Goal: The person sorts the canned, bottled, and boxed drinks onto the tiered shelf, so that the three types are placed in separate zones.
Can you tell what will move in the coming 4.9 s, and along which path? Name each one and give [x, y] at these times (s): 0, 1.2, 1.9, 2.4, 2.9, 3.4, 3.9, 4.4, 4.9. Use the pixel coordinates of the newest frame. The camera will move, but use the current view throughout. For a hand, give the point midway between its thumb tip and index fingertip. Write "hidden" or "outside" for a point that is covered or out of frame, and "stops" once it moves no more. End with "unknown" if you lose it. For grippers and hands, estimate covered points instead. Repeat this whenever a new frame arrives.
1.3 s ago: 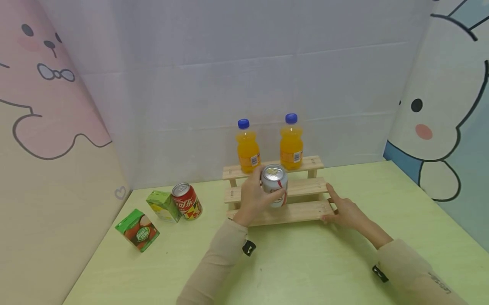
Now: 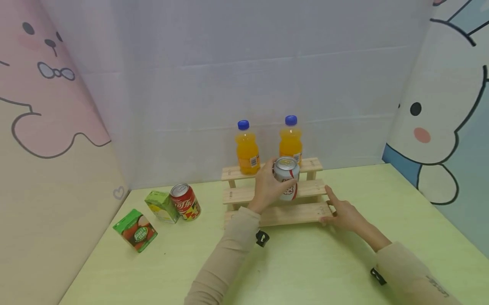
left hand: [287, 168] [283, 166] [268, 177] [256, 187] [241, 195] [225, 196] [205, 197] [183, 190] [181, 191]

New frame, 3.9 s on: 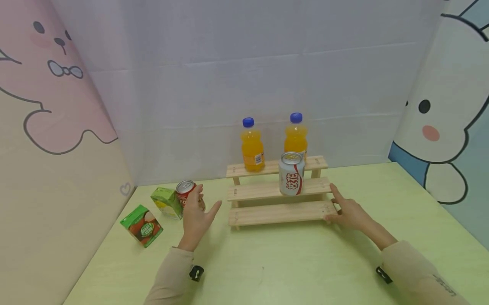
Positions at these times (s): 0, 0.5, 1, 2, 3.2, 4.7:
red cola can: [186, 193] [190, 197] [192, 197] [195, 198] [199, 186] [236, 180]
left hand: [210, 194] [188, 187] [187, 188] [191, 191] [196, 178] [236, 173]

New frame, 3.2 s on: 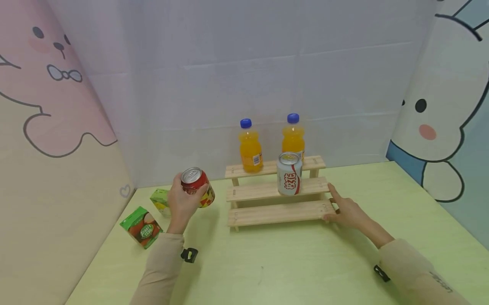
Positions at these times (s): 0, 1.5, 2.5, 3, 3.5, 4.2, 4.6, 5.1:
red cola can: [198, 187] [234, 181] [250, 177] stops
left hand: [195, 179] [234, 174] [250, 168] [248, 173] [236, 185] [215, 198] [199, 203] [177, 203]

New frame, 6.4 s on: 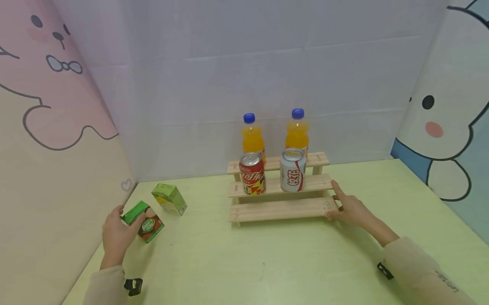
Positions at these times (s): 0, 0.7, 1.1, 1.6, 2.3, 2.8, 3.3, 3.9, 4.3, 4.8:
green and red juice box: [144, 221] [144, 222] [143, 219] [146, 215] [158, 211] [173, 206] [192, 202] [215, 200] [232, 201] [250, 201]
left hand: [131, 211] [131, 218] [130, 215] [135, 212] [149, 209] [162, 205] [179, 202] [202, 201] [219, 200] [239, 200]

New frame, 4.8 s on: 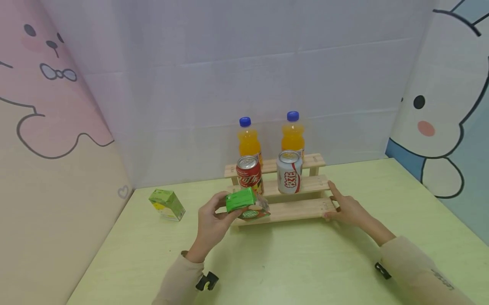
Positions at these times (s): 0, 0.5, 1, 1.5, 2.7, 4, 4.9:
green and red juice box: [248, 204] [263, 202] [278, 202] [289, 201] stops
left hand: [237, 204] [254, 201] [272, 200] [285, 197] [261, 200] [201, 197] [164, 193]

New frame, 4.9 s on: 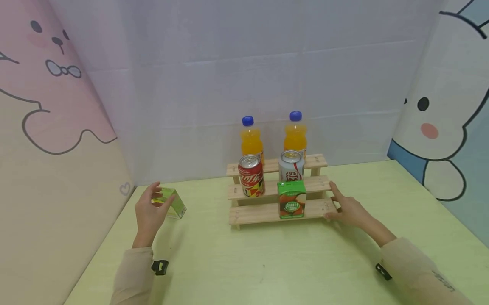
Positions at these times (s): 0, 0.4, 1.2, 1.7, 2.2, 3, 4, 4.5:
light green and yellow drink carton: [172, 202] [172, 202] [170, 202] [169, 205] [169, 209] [187, 197] [225, 196] [233, 197]
left hand: [166, 190] [158, 191] [163, 191] [161, 196] [157, 202] [175, 194] [212, 193] [220, 195]

